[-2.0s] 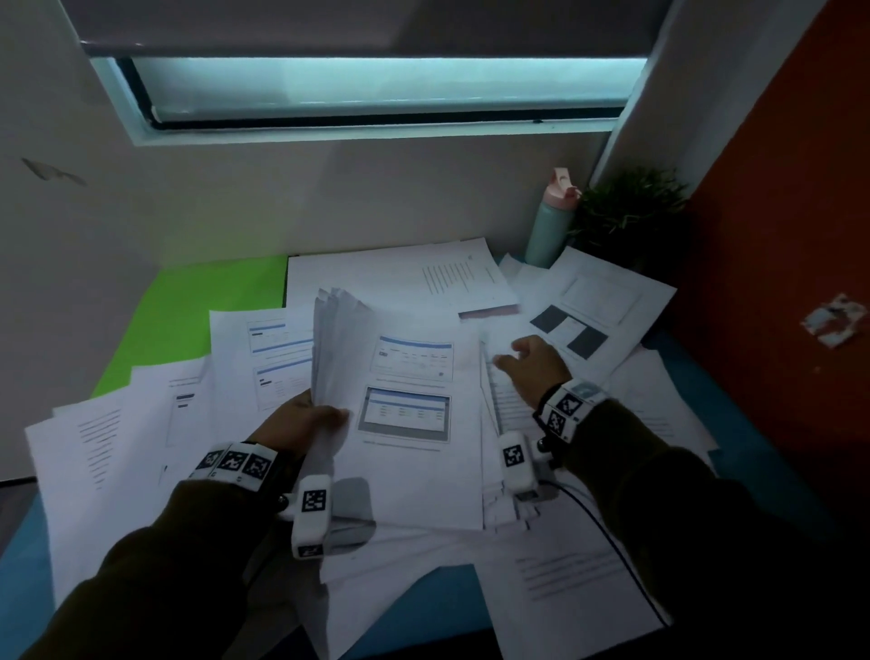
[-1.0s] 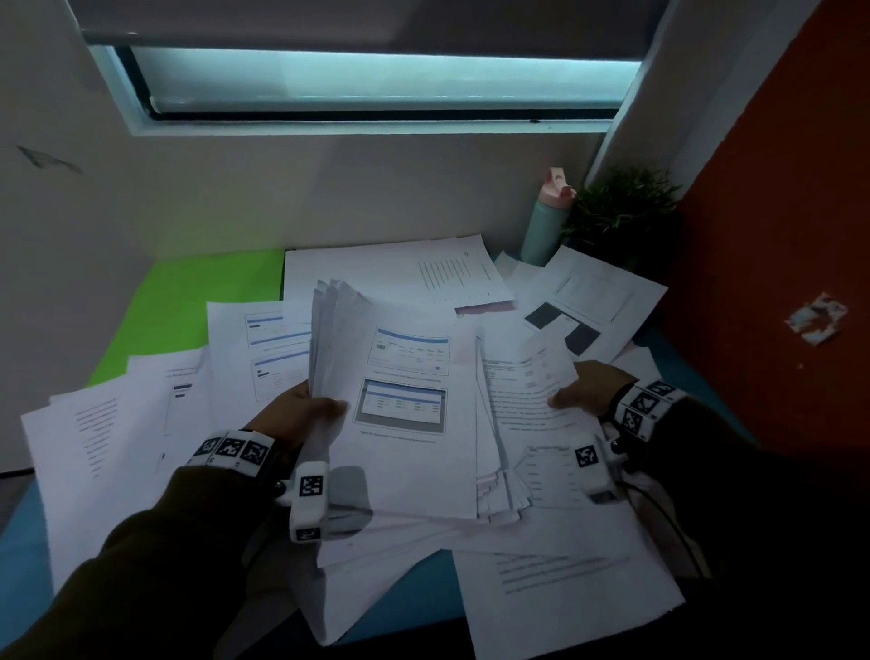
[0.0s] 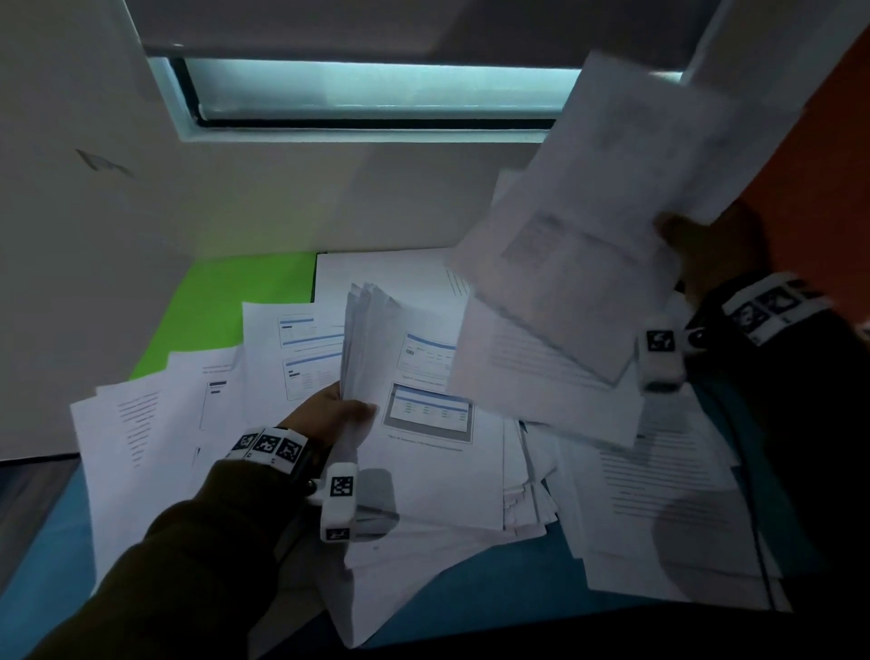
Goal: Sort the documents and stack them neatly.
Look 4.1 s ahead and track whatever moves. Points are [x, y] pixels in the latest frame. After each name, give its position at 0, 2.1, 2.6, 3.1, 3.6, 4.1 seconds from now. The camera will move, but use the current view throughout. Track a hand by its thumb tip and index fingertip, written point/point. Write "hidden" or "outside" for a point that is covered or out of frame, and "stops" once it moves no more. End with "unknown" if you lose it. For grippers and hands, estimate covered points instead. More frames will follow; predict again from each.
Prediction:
sheets with tables and text: [605, 238] [430, 425] [428, 423] [431, 426] [428, 423] [417, 420]
sheet with dark rectangular figure: hidden [601, 325] [581, 340] [561, 356] [571, 343] [556, 348]
right hand: [653, 206]/[678, 185] [642, 343]/[645, 346] unknown

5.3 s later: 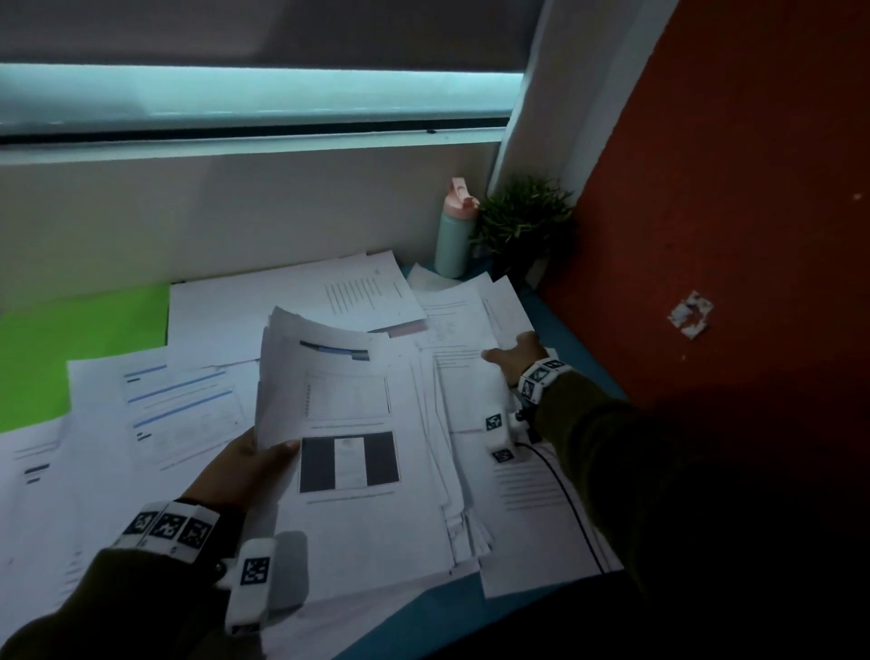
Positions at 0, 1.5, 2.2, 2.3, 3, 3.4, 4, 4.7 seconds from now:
thick stack of printed papers: [356, 460] [355, 465] [353, 462] [354, 461] [348, 477] [345, 463] [356, 459] [360, 460]
sheet with small diagram and short text: [469, 354] [441, 365] [448, 357] [458, 358] [431, 364] [345, 448] [353, 447] [357, 450]
sheets with box diagram and paragraphs: [533, 497] [533, 497] [533, 497] [533, 497] [533, 497] [533, 497] [535, 461] [590, 304]
right hand: [482, 351]/[519, 340] [464, 345]/[479, 335] [480, 318]/[482, 329] [489, 319]/[491, 330] [488, 348]/[492, 326] [390, 425]/[395, 415] [558, 430]/[598, 407] [657, 283]/[678, 268]

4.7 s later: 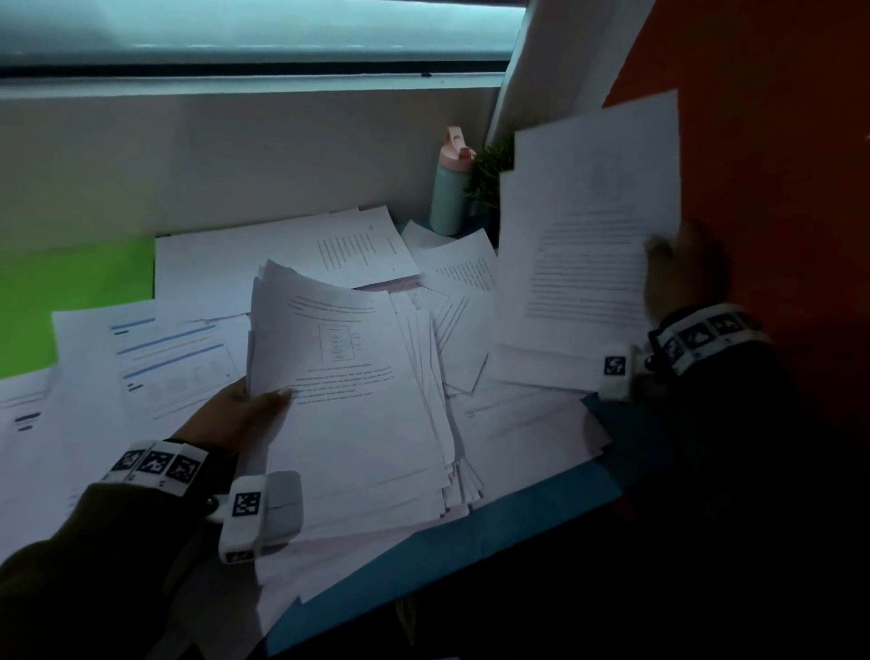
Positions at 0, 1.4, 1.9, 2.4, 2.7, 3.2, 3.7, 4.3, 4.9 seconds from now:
thick stack of printed papers: [353, 411] [354, 407] [355, 406] [355, 404] [352, 396] [352, 392] [354, 404] [339, 422] [353, 415]
sheets with box diagram and paragraphs: [587, 252] [342, 389] [345, 390] [346, 379] [340, 373] [336, 369] [333, 388] hidden hidden
sheet with multicoloured header figure: hidden hidden [468, 310] [447, 296] [418, 287] [424, 282] [450, 231] [409, 372] [384, 374]
left hand: [294, 390]/[289, 404] [290, 388]/[292, 388] [292, 387]/[292, 389] [295, 383]/[298, 379] [289, 381]/[294, 378] [293, 379]/[298, 379] [293, 382]/[295, 381] [290, 379]/[291, 391] [285, 382]/[288, 392]
right hand: [657, 231]/[680, 216] [424, 290]/[445, 262] [486, 288]/[503, 268] [457, 248]/[460, 252] [416, 254]/[415, 238] [427, 242]/[424, 238] [484, 180]/[478, 157] [454, 355]/[450, 346] [432, 346]/[431, 344]

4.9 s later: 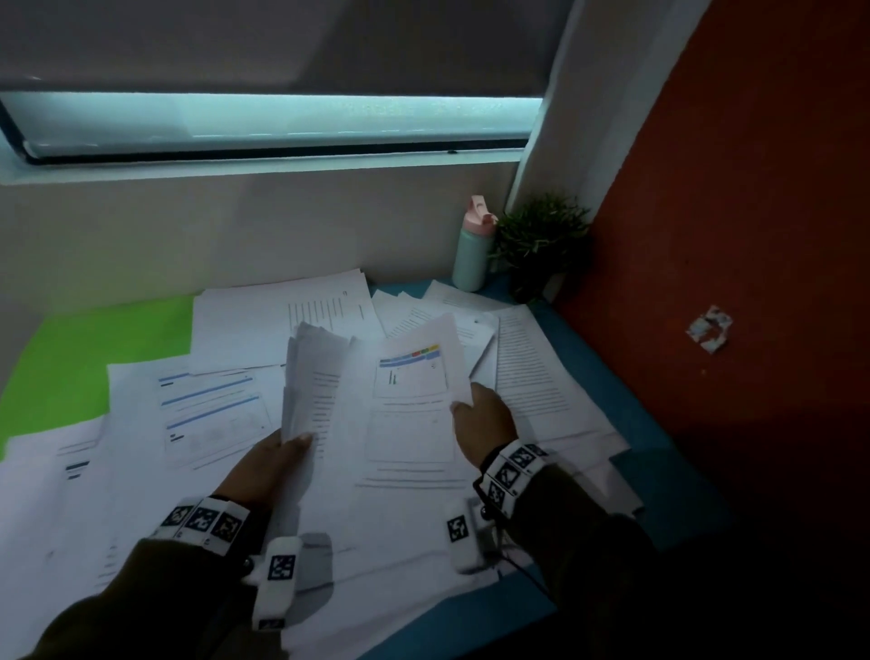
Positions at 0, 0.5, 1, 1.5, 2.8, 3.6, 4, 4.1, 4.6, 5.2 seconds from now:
sheet with multicoloured header figure: [412, 429] [375, 459] [372, 458] [373, 459] hidden hidden hidden hidden hidden hidden
fanned bunch of text sheets: [455, 327] [455, 327] [440, 325] [513, 268] [367, 435] [382, 431] [381, 437] hidden hidden hidden
text sheet with table header: hidden hidden hidden hidden [492, 308] [505, 283] [458, 321] [416, 391] [378, 446] [380, 444]
bunch of dense text sheets: [537, 381] [537, 381] [537, 381] [537, 381] [537, 381] [537, 381] [537, 381] [537, 381] [501, 365] [506, 365]
right hand: [459, 402]/[457, 399] [435, 388]/[457, 385] [480, 357]/[480, 364] [591, 272]/[601, 252] [537, 309]/[535, 302] [544, 298]/[547, 284] [511, 321]/[507, 316] [472, 369]/[477, 364] [522, 362]/[556, 350] [544, 355]/[549, 350]

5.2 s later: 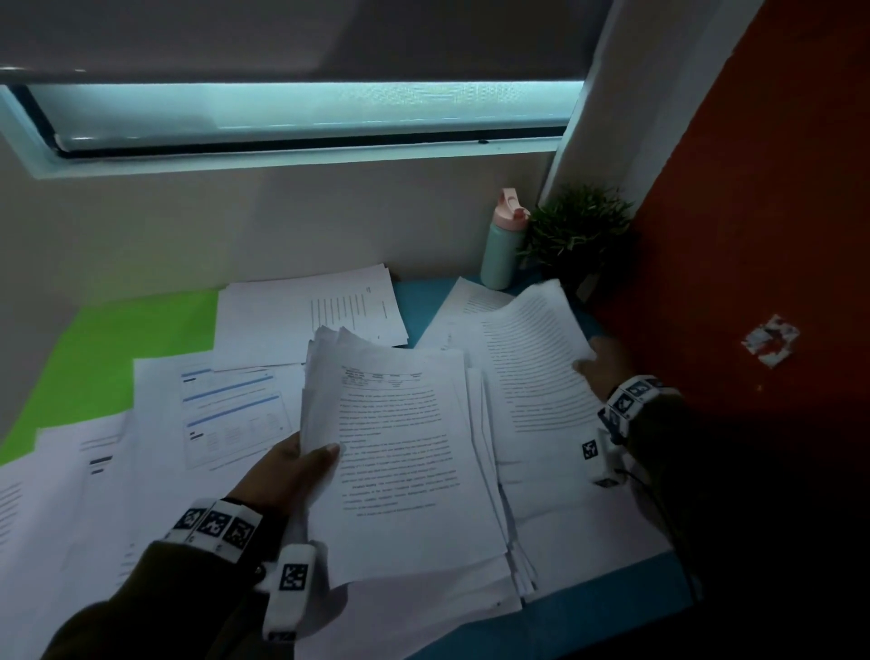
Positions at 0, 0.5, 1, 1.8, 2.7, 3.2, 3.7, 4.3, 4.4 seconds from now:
thick stack of printed papers: [402, 472] [403, 476] [398, 485] [394, 472] [377, 448] [357, 460] [355, 463] [358, 473] [355, 478]
bunch of dense text sheets: [537, 378] [603, 260] [425, 415] [367, 461] [358, 427] [328, 431] [318, 424] [307, 463] [289, 473]
sheet with short text paragraphs: [578, 524] [578, 524] [578, 524] [578, 524] [547, 470] [525, 342] [483, 363] [443, 259] [433, 265]
left hand: [342, 447]/[348, 440] [339, 448]/[346, 442] [336, 445]/[341, 448] [341, 454]/[348, 445] [303, 432]/[309, 435] [283, 446]/[289, 447] [283, 448]/[290, 442] [285, 450]/[290, 445] [284, 451]/[286, 450]
right hand: [576, 361]/[582, 356] [670, 250]/[682, 237] [501, 394]/[502, 391] [441, 429]/[452, 432] [544, 434]/[595, 399] [561, 319]/[570, 321] [515, 348]/[519, 343] [518, 231]/[552, 170] [511, 232]/[538, 186]

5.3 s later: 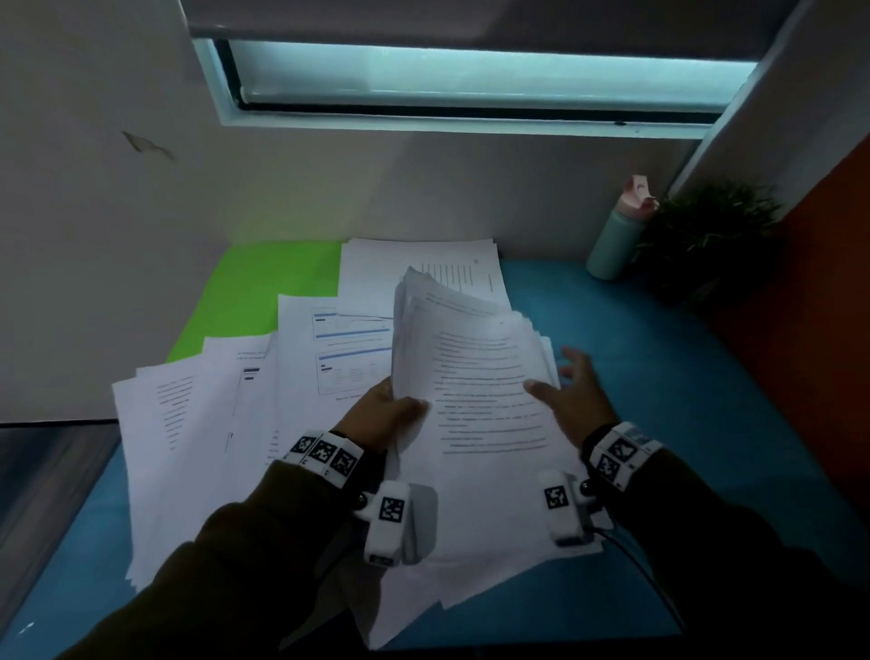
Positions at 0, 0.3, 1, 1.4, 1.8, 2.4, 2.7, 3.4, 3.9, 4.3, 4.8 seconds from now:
thick stack of printed papers: [485, 422] [519, 419] [564, 436] [608, 426] [620, 431] [616, 429] [622, 432] [657, 452] [626, 443] [604, 419] [599, 428]
sheet with short text paragraphs: [489, 422] [519, 416] [561, 430] [607, 423] [619, 426] [618, 424] [622, 425] hidden hidden hidden hidden
sheet with blue bar screenshots: [347, 363] [347, 363] [347, 363] [379, 388] [350, 329] [433, 276] [494, 449] [608, 351] [621, 419] [595, 399] [589, 407]
single dense text sheet: hidden hidden hidden hidden hidden hidden hidden hidden [379, 449] [379, 449] [381, 469]
left hand: [430, 406]/[432, 389] [456, 396]/[454, 392] [333, 346]/[266, 336] [323, 356]/[309, 345] [286, 299]/[286, 296] [360, 241]/[384, 257] [438, 370]/[417, 380] [529, 311]/[518, 303] [589, 382]/[554, 338] [377, 361]/[321, 338] [343, 391]/[317, 381]
right hand: [525, 385]/[553, 359] [565, 389]/[555, 384] [600, 412]/[597, 402] [650, 408]/[645, 403] [663, 419]/[660, 413] [659, 417]/[660, 409] [660, 420]/[661, 408] [659, 422]/[660, 412] [652, 424]/[654, 408] [638, 400]/[640, 383] [634, 415]/[630, 394]

